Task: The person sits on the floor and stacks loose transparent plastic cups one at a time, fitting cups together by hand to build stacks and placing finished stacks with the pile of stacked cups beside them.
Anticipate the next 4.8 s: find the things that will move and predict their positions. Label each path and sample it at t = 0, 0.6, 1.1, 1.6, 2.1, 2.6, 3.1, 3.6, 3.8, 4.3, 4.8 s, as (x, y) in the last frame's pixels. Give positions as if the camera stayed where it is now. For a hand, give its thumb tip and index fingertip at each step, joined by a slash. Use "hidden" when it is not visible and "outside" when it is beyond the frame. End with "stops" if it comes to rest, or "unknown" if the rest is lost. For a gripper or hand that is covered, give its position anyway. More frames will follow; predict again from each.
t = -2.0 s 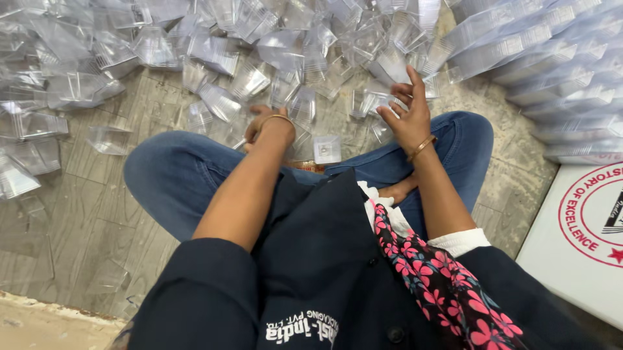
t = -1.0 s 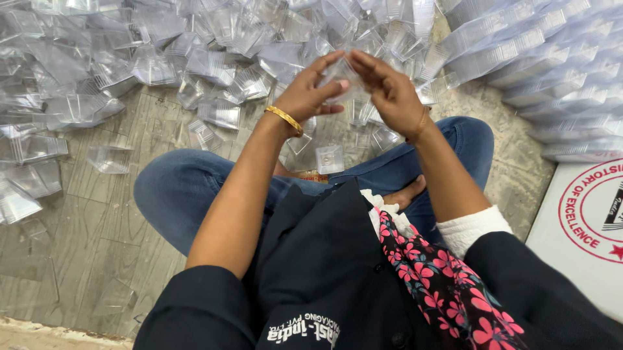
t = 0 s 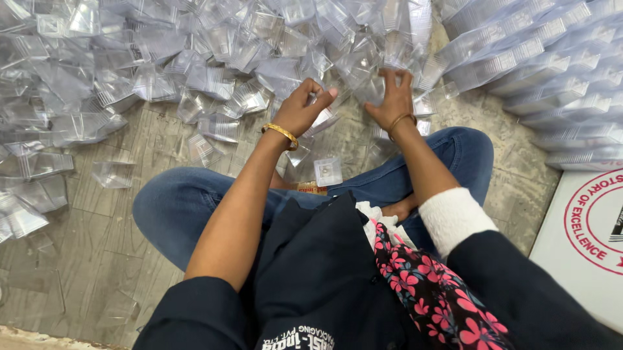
stack of clear plastic cups: (319, 115) (347, 117) (351, 125) (353, 124) (349, 127) (343, 129) (330, 109) (326, 100) (323, 105) (319, 129) (319, 129)
clear ribbed plastic cup: hidden hidden hidden hidden hidden (369, 126) (387, 110) (354, 161) (385, 128) (355, 117) (363, 111)
left hand: (336, 92)/(321, 100) (340, 118)/(357, 99) (344, 125)/(364, 104) (343, 124)/(361, 106) (343, 125)/(360, 108) (339, 125)/(357, 111) (328, 104)/(345, 91) (323, 92)/(334, 86) (314, 81)/(326, 88) (333, 104)/(340, 116) (332, 103)/(343, 108)
right hand: (367, 103)/(383, 72) (372, 122)/(376, 110) (375, 129)/(367, 110) (386, 120)/(374, 114) (378, 125)/(372, 112) (373, 124)/(367, 118) (398, 122)/(402, 90) (354, 178)/(345, 139) (377, 143)/(381, 102) (359, 132)/(354, 99) (371, 127)/(369, 98)

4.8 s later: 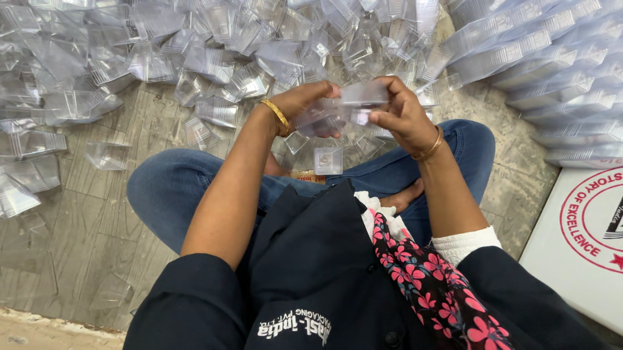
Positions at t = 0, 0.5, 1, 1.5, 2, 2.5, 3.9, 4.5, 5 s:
stack of clear plastic cups: (319, 117) (315, 116) (312, 106) (313, 109) (337, 130) (318, 107) (326, 120) (316, 102) (322, 101)
clear ribbed plastic cup: (364, 100) (385, 98) (352, 142) (371, 113) (347, 127) hidden hidden hidden hidden
left hand: (333, 90)/(344, 97) (329, 90)/(335, 102) (323, 71)/(328, 93) (330, 98)/(315, 92) (338, 124)/(353, 110) (311, 87)/(326, 95) (335, 96)/(345, 106) (313, 75)/(314, 79) (323, 88)/(319, 77)
right hand: (372, 117)/(371, 87) (399, 108)/(397, 80) (356, 161)/(348, 124) (378, 132)/(384, 92) (367, 118)/(355, 121) (371, 75)/(382, 54) (372, 113)/(359, 110) (348, 185)/(335, 170) (372, 125)/(369, 115)

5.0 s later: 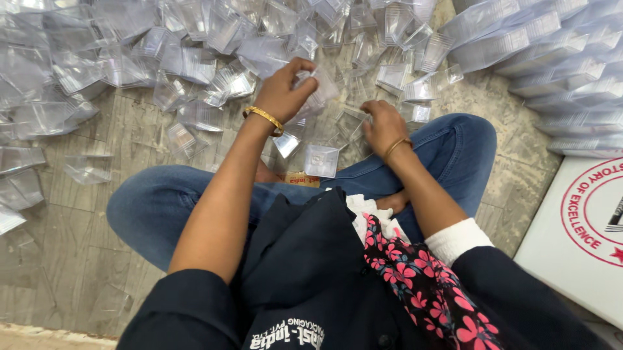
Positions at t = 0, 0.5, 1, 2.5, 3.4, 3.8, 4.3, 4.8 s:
stack of clear plastic cups: (313, 95) (319, 105) (314, 107) (315, 101) (323, 103) (297, 87) (321, 117) (311, 117)
left hand: (314, 82)/(310, 69) (319, 85)/(327, 83) (315, 77)/(330, 89) (319, 95)/(311, 83) (322, 87)/(335, 79) (295, 68)/(296, 53) (338, 94)/(343, 87) (328, 93)/(325, 62)
right hand: (368, 117)/(364, 106) (358, 107)/(351, 84) (367, 110)/(395, 51) (378, 88)/(377, 83) (360, 114)/(349, 77) (318, 60)/(319, 35) (351, 102)/(334, 102) (371, 80)/(366, 72)

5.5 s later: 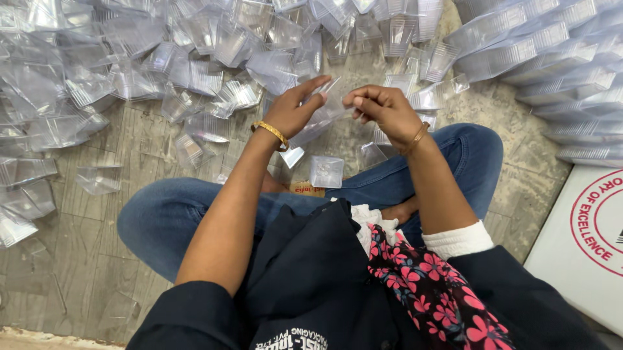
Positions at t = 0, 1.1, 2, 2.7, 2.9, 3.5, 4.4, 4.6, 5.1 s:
stack of clear plastic cups: (313, 119) (318, 84) (311, 123) (307, 135) (312, 134) (319, 122) (317, 93) (327, 109) (331, 129)
left hand: (325, 98)/(329, 76) (295, 62)/(296, 60) (317, 85)/(311, 88) (325, 101)/(322, 85) (329, 104)/(325, 99) (317, 82)/(339, 84) (275, 51)/(316, 39) (311, 66)/(338, 49) (345, 96)/(348, 74)
right hand: (355, 103)/(347, 101) (328, 119)/(329, 104) (418, 67)/(421, 51) (353, 103)/(347, 108) (355, 123)/(342, 128) (369, 102)/(362, 90) (313, 161)/(350, 91) (319, 164)/(366, 69) (377, 104)/(371, 99)

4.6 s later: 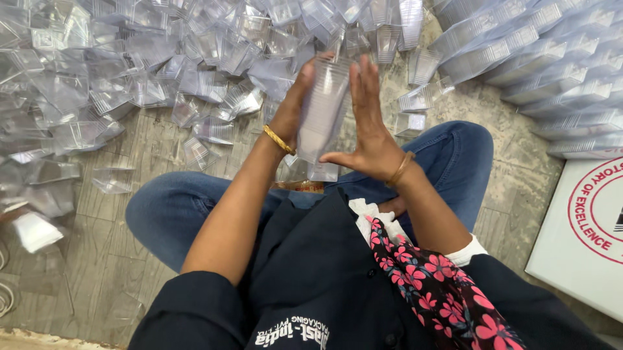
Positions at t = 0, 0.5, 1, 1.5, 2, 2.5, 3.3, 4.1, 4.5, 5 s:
stack of clear plastic cups: (322, 109) (328, 131) (327, 137) (327, 142) (320, 146) (323, 146) (287, 152) (316, 158) stops
clear plastic cup: hidden hidden (363, 102) (362, 112) (379, 105) (358, 118) (350, 134) (356, 130) (374, 113) (375, 116)
left hand: (307, 71)/(331, 58) (340, 100)/(343, 83) (346, 107)/(341, 112) (350, 110)/(344, 117) (346, 112)/(340, 117) (350, 114)/(343, 121) (317, 112)/(313, 112) (351, 127)/(341, 130) (344, 120)/(338, 123) (347, 126)/(337, 131)
right hand: (316, 161)/(354, 68) (369, 105)/(363, 102) (382, 102)/(375, 101) (382, 111)/(376, 108) (404, 105)/(395, 103) (377, 121)/(372, 117) (367, 143)/(360, 137) (382, 127)/(372, 122) (399, 117)/(391, 112) (398, 120)/(399, 113)

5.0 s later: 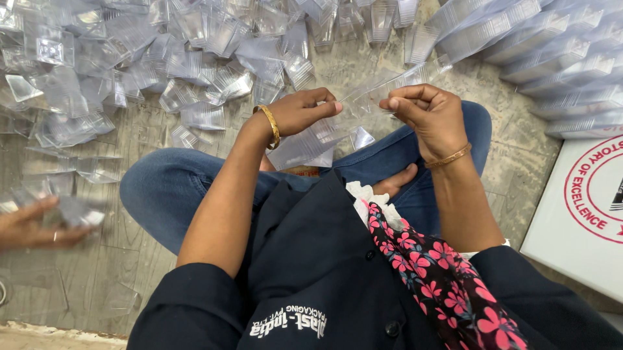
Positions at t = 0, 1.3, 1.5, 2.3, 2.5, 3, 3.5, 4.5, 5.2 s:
stack of clear plastic cups: (307, 142) (295, 127) (299, 133) (310, 123) (309, 117) (312, 118) (316, 108) (378, 76) (364, 76)
clear plastic cup: (361, 137) (359, 116) (342, 99) hidden hidden hidden hidden hidden hidden
clear plastic cup: (413, 76) (413, 76) (413, 76) (403, 85) (381, 97) (342, 78) hidden hidden hidden
left hand: (341, 109)/(331, 114) (317, 90)/(310, 107) (323, 96)/(316, 109) (324, 88)/(328, 99) (320, 81)/(320, 95) (320, 81)/(320, 94) (316, 56)/(329, 66) (271, 113)/(251, 84) (356, 98)/(347, 68)
right hand: (394, 101)/(395, 94) (355, 129)/(370, 100) (358, 114)/(353, 81) (414, 65)/(426, 48) (388, 74)/(404, 55) (363, 70)/(359, 71) (361, 89)/(357, 60) (354, 103)/(388, 62) (352, 105)/(382, 59)

